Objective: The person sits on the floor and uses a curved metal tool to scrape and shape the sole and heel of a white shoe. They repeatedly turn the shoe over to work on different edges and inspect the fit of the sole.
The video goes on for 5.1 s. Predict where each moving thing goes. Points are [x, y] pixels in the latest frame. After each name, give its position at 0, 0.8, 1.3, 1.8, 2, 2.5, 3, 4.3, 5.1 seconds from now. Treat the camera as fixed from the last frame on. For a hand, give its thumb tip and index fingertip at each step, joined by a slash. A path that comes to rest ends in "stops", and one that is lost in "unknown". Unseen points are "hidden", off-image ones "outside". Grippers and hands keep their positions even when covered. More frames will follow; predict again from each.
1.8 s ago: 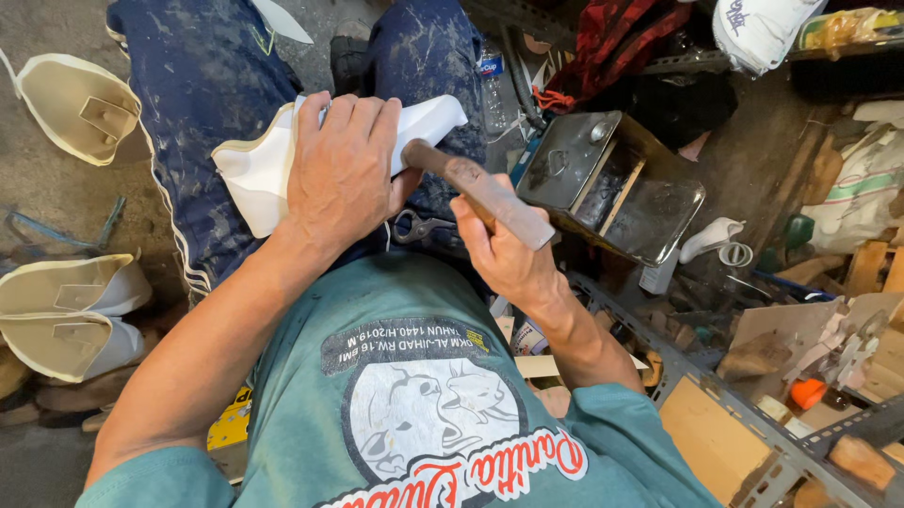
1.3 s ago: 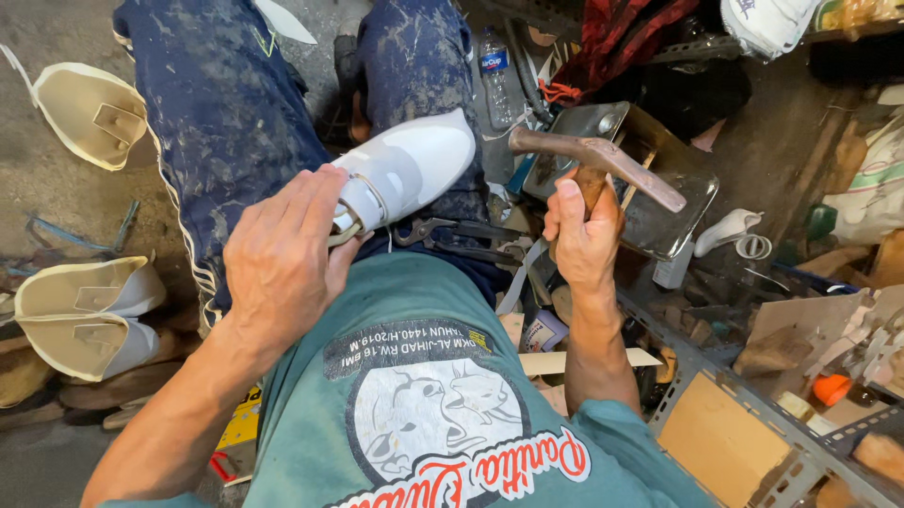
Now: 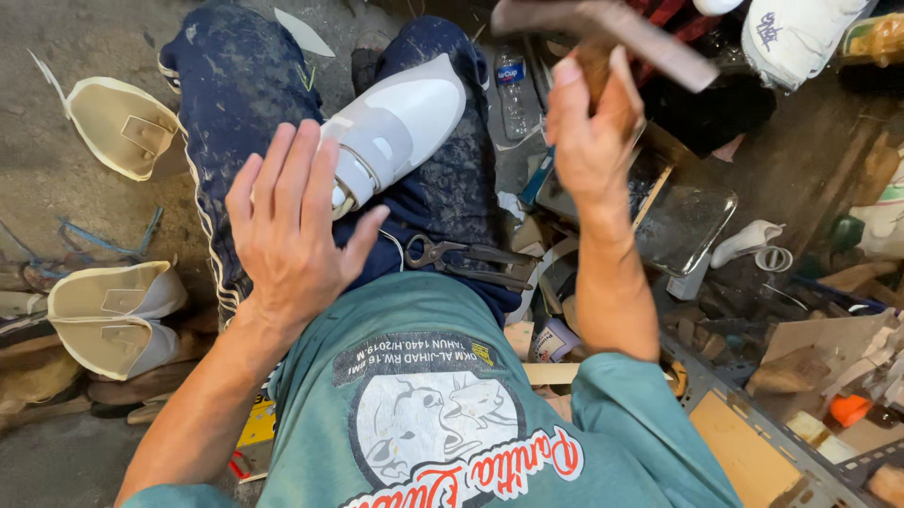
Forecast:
white strap shoe: [384, 134] [294, 134] [333, 144] [339, 146] [345, 161] [375, 157] [371, 165] [375, 151] [373, 150]
cobbler's hammer with wooden handle: [596, 49] outside stops
dark metal pincers: [463, 260] [463, 260] [463, 260] [463, 260] [463, 260] [463, 260] [463, 260] [495, 209] [449, 26]
left hand: [386, 214]/[334, 152] [228, 143]/[310, 76] [271, 129]/[362, 108] [270, 130]/[371, 107] [269, 144]/[380, 110] [334, 149]/[385, 136] [348, 156]/[379, 144] [314, 182]/[405, 185] [386, 100]/[369, 55]
right hand: [570, 73]/[566, 94] [458, 63]/[468, 11] [449, 82]/[453, 50] [451, 80]/[455, 46] [453, 81]/[456, 47] [435, 110]/[436, 68] [410, 100]/[407, 97] [484, 239]/[483, 220] [423, 76]/[425, 58]

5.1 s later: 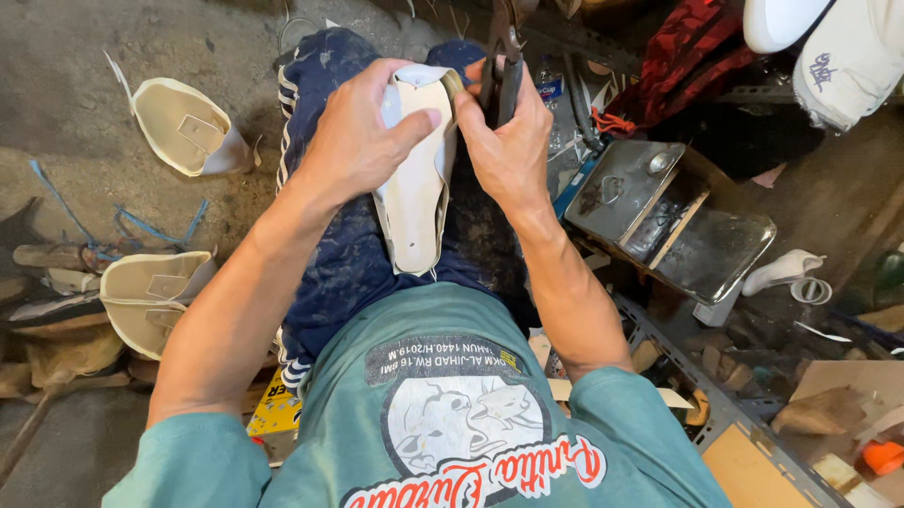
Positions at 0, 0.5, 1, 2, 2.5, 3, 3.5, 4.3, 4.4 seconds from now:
white strap shoe: [415, 169] [381, 157] [391, 195] [381, 191] [362, 166] [351, 186] [348, 180] [364, 186] [366, 186]
dark metal pincers: [501, 63] [415, 242] [419, 309] [413, 293] [397, 241] [388, 247] [390, 244] [404, 245] [403, 240]
left hand: [432, 124]/[419, 78] [325, 195]/[308, 140] [361, 257]/[348, 220] [354, 256]/[343, 223] [334, 221]/[323, 179] [323, 221]/[317, 185] [324, 217]/[315, 182] [330, 223]/[335, 189] [330, 223]/[336, 188]
right hand: [469, 103]/[472, 85] [424, 280]/[412, 262] [427, 339]/[413, 307] [426, 328]/[429, 326] [415, 272]/[414, 268] [407, 278]/[419, 305] [407, 264]/[424, 294] [431, 268]/[433, 252] [428, 266]/[438, 288]

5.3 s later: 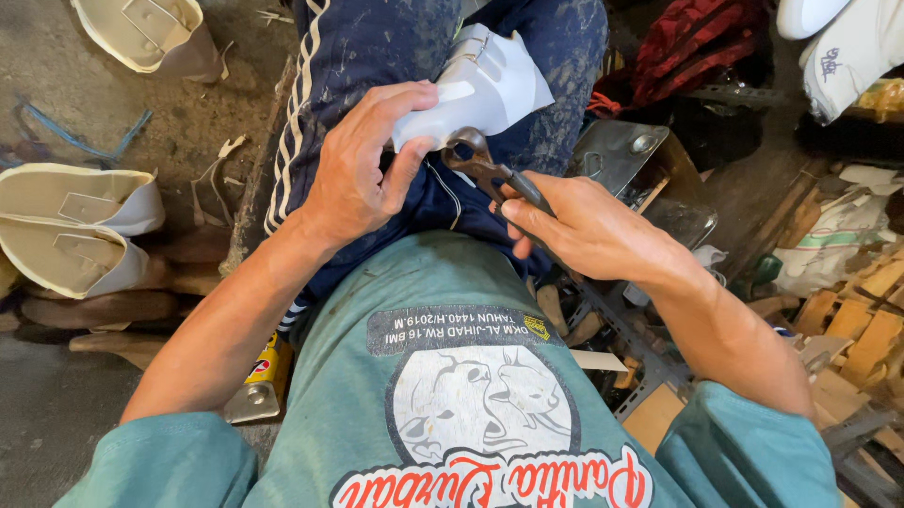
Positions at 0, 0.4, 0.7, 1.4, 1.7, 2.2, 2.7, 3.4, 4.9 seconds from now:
dark metal pincers: [494, 176] [484, 156] [476, 149] [467, 169] [511, 172] [485, 154] [485, 155] [476, 154] [470, 177]
left hand: [424, 144]/[431, 107] [417, 120]/[422, 83] [417, 109]/[418, 74] [430, 130]/[432, 90] [427, 107]/[427, 71] [432, 109]/[430, 61] [433, 115]/[431, 61] [428, 105]/[412, 49] [443, 132]/[438, 85]
right hand: [507, 212]/[519, 237] [492, 188]/[501, 182] [481, 177]/[486, 169] [477, 198]/[489, 193] [506, 205]/[504, 212] [488, 188]/[483, 197] [492, 190]/[488, 192] [479, 174]/[482, 166] [475, 204]/[484, 208]

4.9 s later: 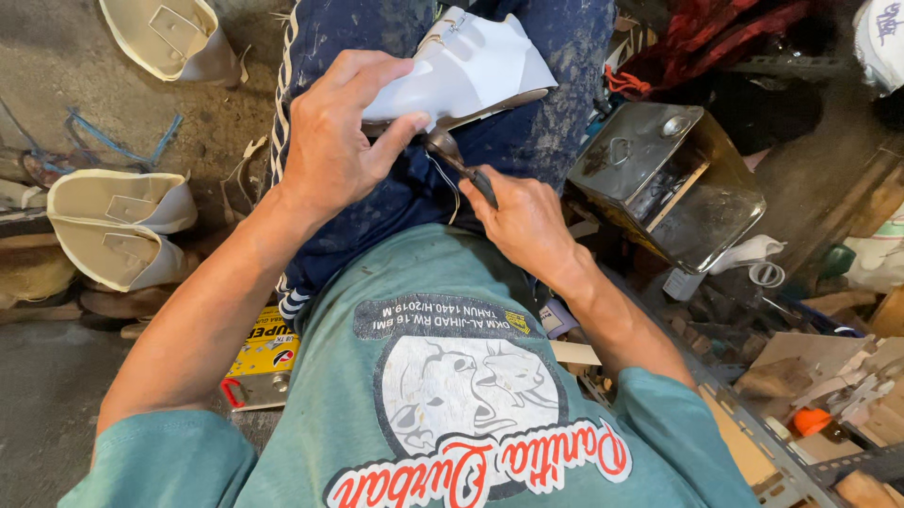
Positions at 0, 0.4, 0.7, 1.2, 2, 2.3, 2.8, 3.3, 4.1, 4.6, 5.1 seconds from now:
white strap shoe: [459, 73] [462, 75] [463, 62] [457, 67] [453, 96] [449, 64] [429, 51] [419, 47] [430, 55] [468, 51] [529, 60]
cobbler's hammer with wooden handle: hidden hidden hidden hidden hidden outside [513, 87] [501, 41] [565, 56] [643, 135] [643, 146]
dark metal pincers: [460, 167] [465, 187] [470, 134] [462, 162] [508, 216] stops
left hand: [422, 121]/[412, 72] [421, 90]/[412, 48] [420, 89]/[413, 48] [435, 118]/[414, 55] [432, 95]/[408, 45] [362, 20]/outside outside outside outside [500, 89]/outside [498, 135]/[511, 28]
right hand: [470, 195]/[481, 199] [470, 210]/[485, 215] [483, 164]/[504, 171] [459, 185]/[480, 202] outside outside [500, 116]/[501, 95] [492, 75]/[487, 67] [528, 85]/[520, 102] [623, 149]/[608, 154] [626, 161]/[617, 150]

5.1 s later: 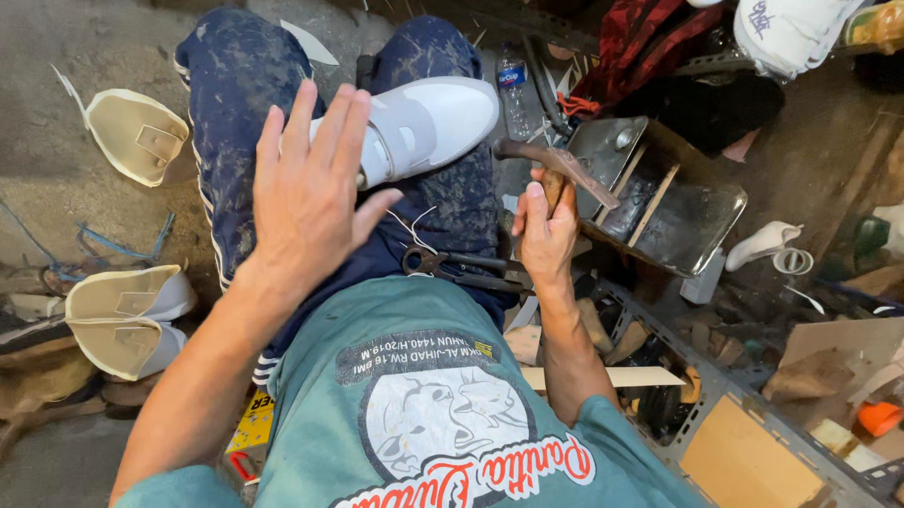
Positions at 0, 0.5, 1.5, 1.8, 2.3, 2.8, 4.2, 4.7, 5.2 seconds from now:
white strap shoe: [403, 131] [373, 126] [367, 127] [373, 124] [373, 131] [377, 131] [351, 127] [332, 135] [323, 119]
cobbler's hammer with wooden handle: [555, 176] [538, 123] [489, 88] [601, 57] [490, 94] [485, 183] hidden outside outside
left hand: [401, 196]/[369, 113] [397, 169]/[354, 113] [399, 167]/[358, 114] [399, 168]/[357, 115] [403, 173]/[362, 122] [398, 176]/[359, 115] [373, 180]/[355, 142] [270, 113]/[330, 80] [240, 108]/[328, 71]
right hand: [541, 193]/[535, 184] [529, 174]/[523, 151] [500, 128]/[510, 121] [577, 109]/[575, 113] [478, 147]/[484, 124] [462, 192]/[476, 163] outside [411, 44]/[423, 40] [436, 35]/[439, 34]

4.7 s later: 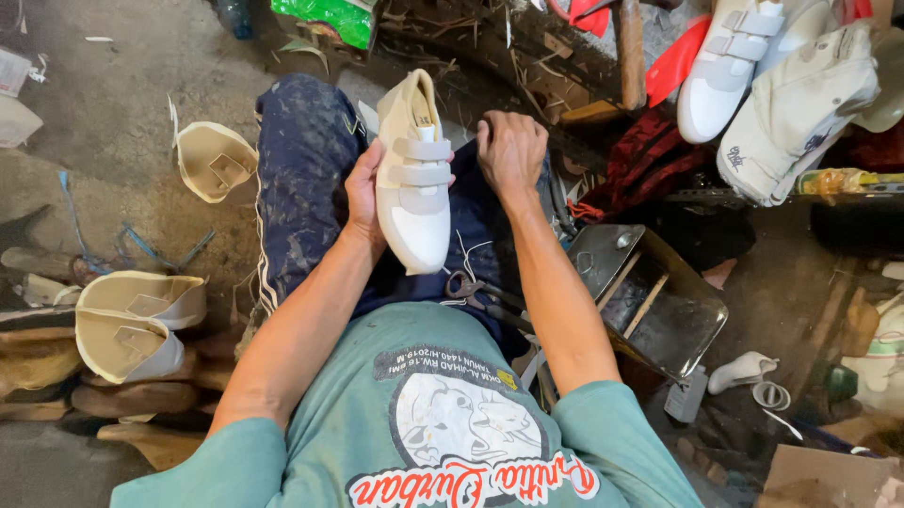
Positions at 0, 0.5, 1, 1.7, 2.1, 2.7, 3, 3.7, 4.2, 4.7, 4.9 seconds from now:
white strap shoe: [414, 172] [407, 162] [408, 161] [409, 162] [411, 143] [403, 191] [403, 179] [439, 180] [463, 197] [457, 208] [453, 208]
dark metal pincers: [486, 299] [486, 299] [486, 299] [486, 299] [486, 299] [486, 299] [486, 299] [524, 278] [549, 315] [553, 287] [552, 279]
left hand: [376, 145]/[423, 134] [350, 140]/[419, 130] [355, 137]/[422, 130] [356, 137]/[422, 132] [353, 178]/[370, 175] [382, 198]/[425, 193] [380, 177]/[428, 181] [459, 173]/[444, 110] [469, 246]/[496, 197] [462, 256]/[501, 237] [450, 266]/[499, 229]
right hand: [480, 126]/[488, 127] [500, 125]/[500, 125] [504, 122]/[503, 122] [503, 121]/[503, 122] [519, 151]/[513, 137] [510, 185]/[508, 171] [517, 188]/[514, 174] [525, 295]/[499, 293] [557, 335]/[528, 336] [571, 321]/[557, 287] [577, 312]/[567, 278]

